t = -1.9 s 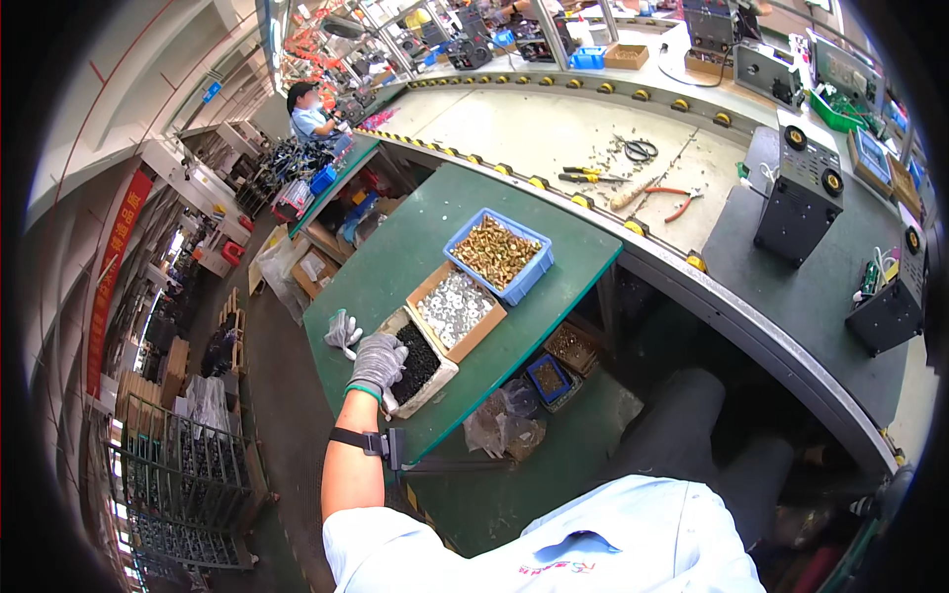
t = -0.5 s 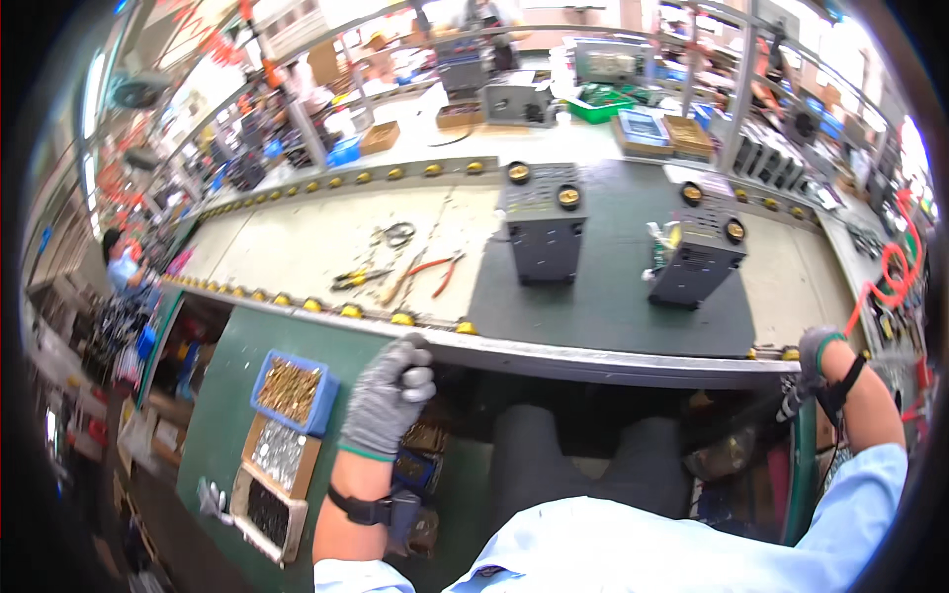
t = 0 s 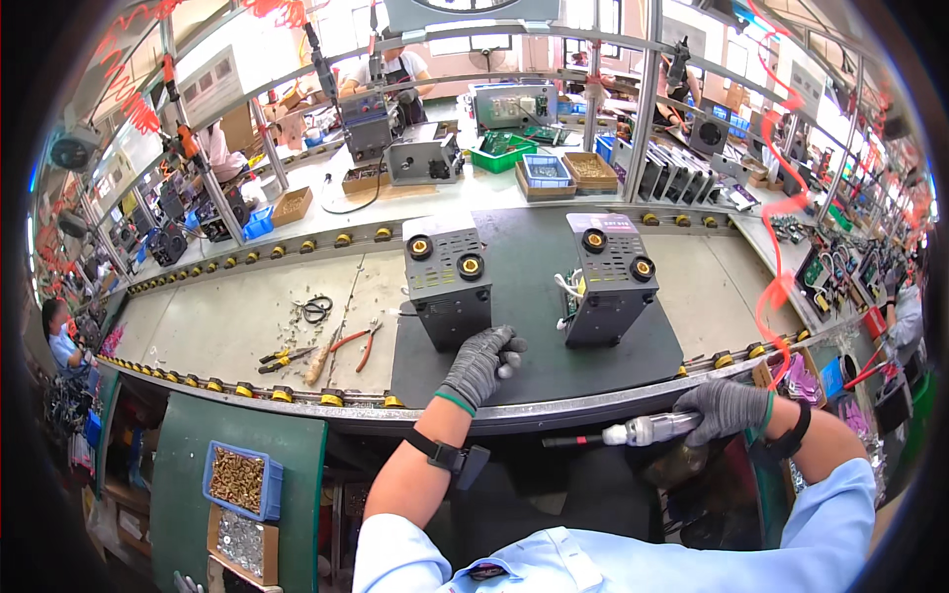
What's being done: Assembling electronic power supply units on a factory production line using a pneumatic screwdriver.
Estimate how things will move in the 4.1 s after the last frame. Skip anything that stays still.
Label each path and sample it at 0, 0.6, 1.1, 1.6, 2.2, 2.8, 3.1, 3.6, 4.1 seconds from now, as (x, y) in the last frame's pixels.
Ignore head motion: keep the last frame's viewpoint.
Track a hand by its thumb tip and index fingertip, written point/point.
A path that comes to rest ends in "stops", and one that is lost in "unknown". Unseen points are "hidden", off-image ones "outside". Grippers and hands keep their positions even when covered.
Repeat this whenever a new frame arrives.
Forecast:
silver pneumatic screwdriver: (660, 428) (631, 450) (615, 438) (610, 435) (632, 430) (623, 441) (626, 443) (629, 434) (623, 426)
handful of small black screws: hidden (536, 373) (531, 349) (541, 342) (558, 331) (576, 319) (581, 328) hidden hidden
left hand: (506, 330)/(511, 333) (528, 347)/(533, 346) (524, 331)/(533, 343) (529, 321)/(543, 336) (562, 272)/(563, 294) (562, 294)/(569, 316) (574, 309)/(585, 323) (561, 277)/(561, 289) (585, 279)/(576, 291)
right hand: (692, 442)/(679, 415) (644, 481)/(624, 470) (624, 457)/(610, 459) (619, 455)/(599, 455) (636, 452)/(615, 451) (628, 461)/(613, 464) (638, 463)/(612, 468) (622, 459)/(617, 454) (627, 438)/(603, 446)

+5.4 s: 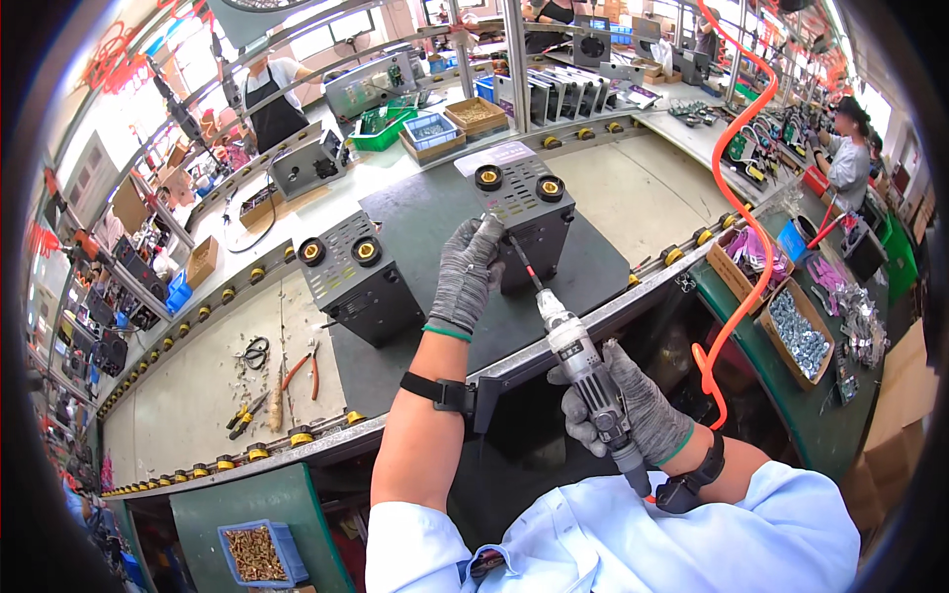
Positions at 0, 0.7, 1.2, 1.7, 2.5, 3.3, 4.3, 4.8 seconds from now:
silver pneumatic screwdriver: (584, 371) (586, 363) (581, 371) (584, 385) (593, 382) (580, 397) (633, 343) (630, 337)
left hand: (495, 219)/(494, 233) (498, 216)/(495, 234) (494, 222)/(493, 236) (438, 324)/(442, 311) (471, 299)/(477, 292) (462, 308)/(476, 322) (563, 173)/(538, 181) (548, 168)/(520, 178)
right hand: (615, 341)/(558, 380) (609, 331)/(565, 374) (601, 333)/(561, 376) (605, 386)/(574, 414) (612, 393)/(588, 408) (595, 412)/(567, 411) (649, 346)/(618, 375) (648, 337)/(607, 356)

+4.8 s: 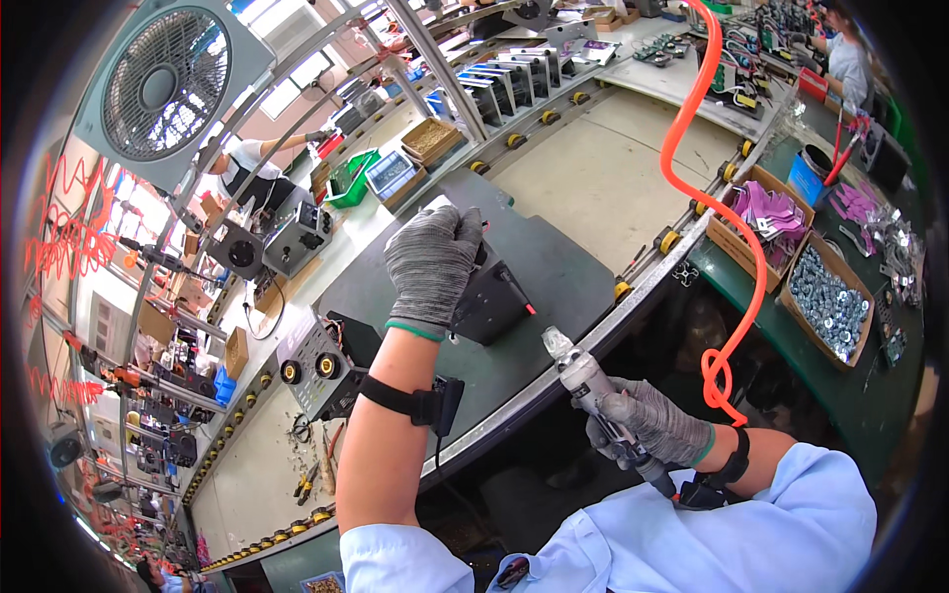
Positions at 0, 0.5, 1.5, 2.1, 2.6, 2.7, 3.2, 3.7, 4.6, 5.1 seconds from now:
silver pneumatic screwdriver: (596, 394) (600, 394) (602, 376) (539, 454) (478, 485) (476, 488) (493, 486) (487, 484) (450, 494) (441, 486)
left hand: (476, 214)/(453, 234) (477, 212)/(454, 235) (469, 219)/(459, 223) (379, 406)/(366, 408) (371, 437)/(378, 428) (374, 436)/(380, 426) (375, 438)/(388, 430) (369, 440)/(383, 433) (326, 414)/(346, 415) (317, 401)/(333, 407)
right hand: (607, 402)/(581, 410) (609, 388)/(584, 408) (630, 324)/(581, 386) (545, 449)/(536, 454) (485, 509)/(489, 487) (484, 511)/(489, 490) (500, 509)/(506, 490) (492, 508)/(498, 489) (452, 509)/(465, 504) (438, 504)/(450, 503)

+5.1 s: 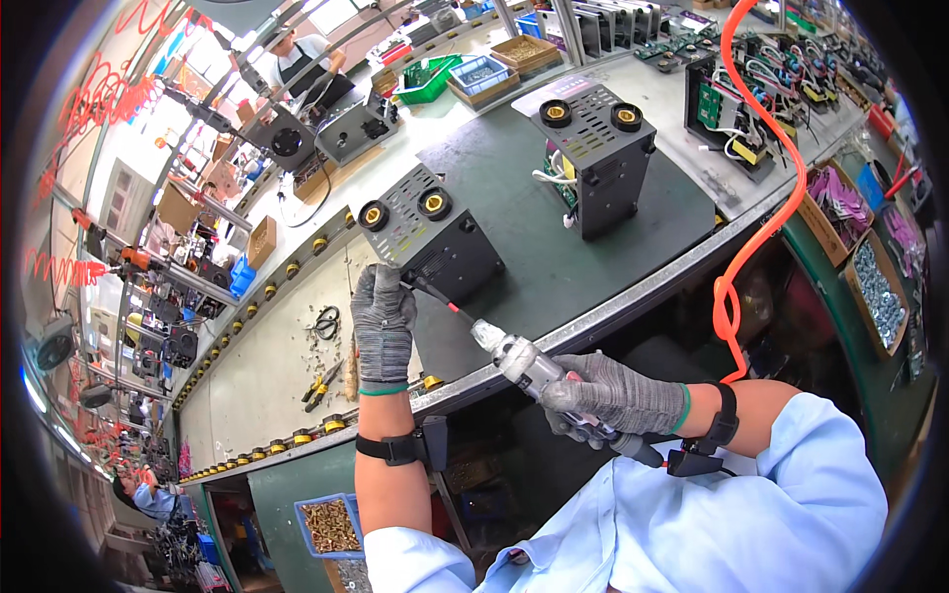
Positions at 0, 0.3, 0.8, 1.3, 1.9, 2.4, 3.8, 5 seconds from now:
silver pneumatic screwdriver: (543, 378) (537, 378) (529, 381) (530, 391) (551, 416) (609, 378) (607, 385) (614, 379)
left hand: (388, 263)/(401, 278) (393, 269)/(405, 280) (393, 268)/(406, 280) (394, 265)/(407, 281) (396, 343)/(405, 345) (463, 327)/(469, 318) (455, 289)/(476, 309) (446, 270)/(467, 294)
right hand: (544, 398)/(541, 405) (538, 402)/(539, 407) (536, 367)/(517, 412) (532, 365)/(519, 412) (552, 423)/(552, 439) (623, 398)/(609, 402) (620, 414)/(603, 402) (636, 386)/(610, 411)

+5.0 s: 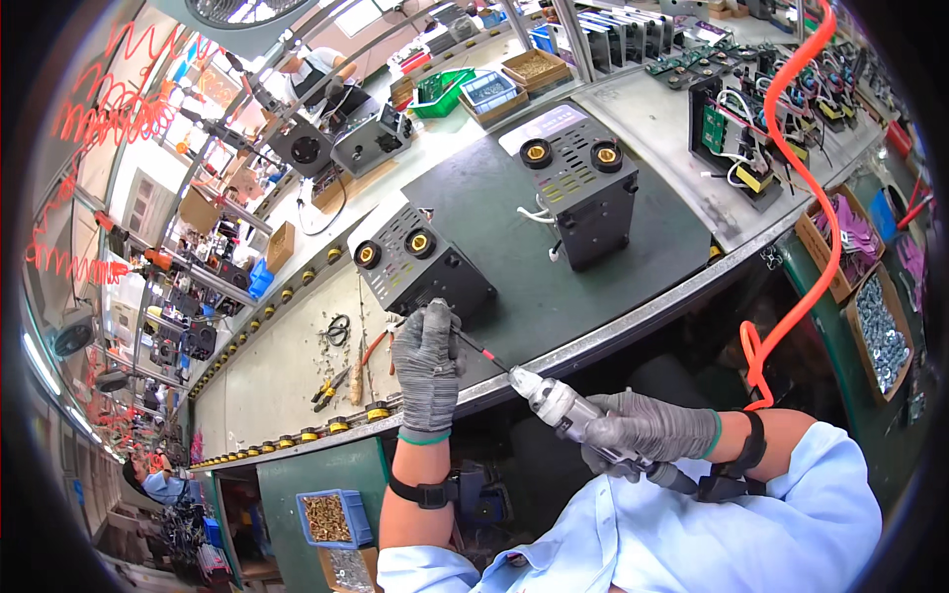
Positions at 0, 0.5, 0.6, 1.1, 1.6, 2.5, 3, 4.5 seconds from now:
silver pneumatic screwdriver: (575, 417) (561, 369) (560, 368) (560, 363) (557, 374) (578, 408) (576, 399) (635, 395)
left hand: (431, 303)/(452, 324) (401, 214)/(383, 233) (414, 205)/(395, 229) (430, 203)/(409, 224) (422, 205)/(404, 228) (437, 286)/(458, 306) (434, 281)/(456, 303) (467, 343)/(474, 335)
right hand: (590, 428)/(574, 443) (557, 378)/(564, 396) (554, 377)/(561, 394) (557, 376)/(558, 383) (554, 391)/(560, 398) (584, 436)/(573, 427) (583, 427)/(572, 421) (642, 404)/(636, 417)

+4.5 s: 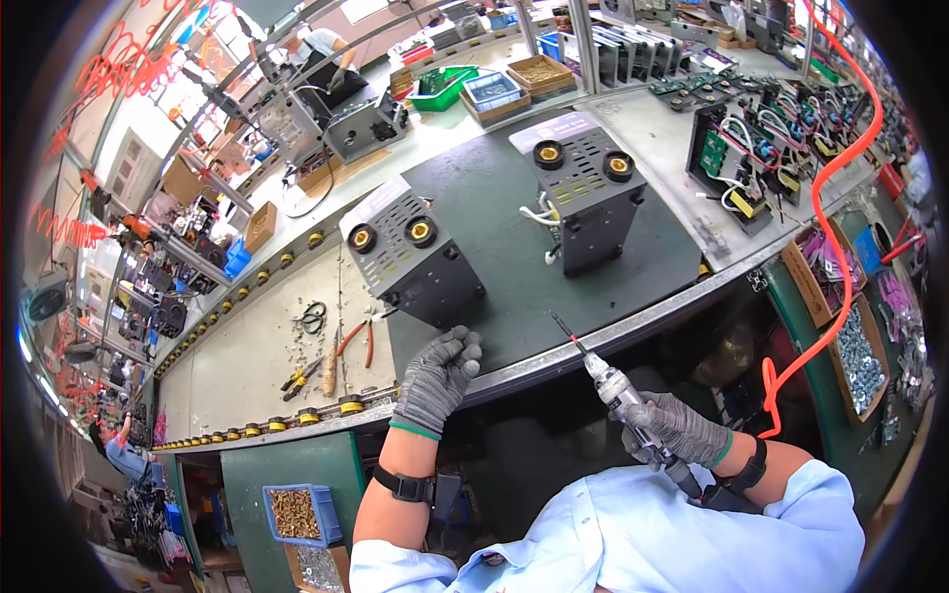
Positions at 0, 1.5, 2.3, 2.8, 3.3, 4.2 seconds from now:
silver pneumatic screwdriver: (624, 402) (584, 413) (558, 365) (556, 366) (555, 367) (539, 385)
left hand: (454, 339)/(462, 332) (461, 308)/(473, 332) (401, 204)/(388, 231) (431, 203)/(410, 222) (435, 206)/(414, 222) (420, 213)/(407, 221)
right hand: (634, 410)/(622, 424) (590, 440)/(583, 433) (563, 381)/(556, 393) (562, 377)/(554, 385) (563, 362)/(544, 386) (542, 360)/(531, 403)

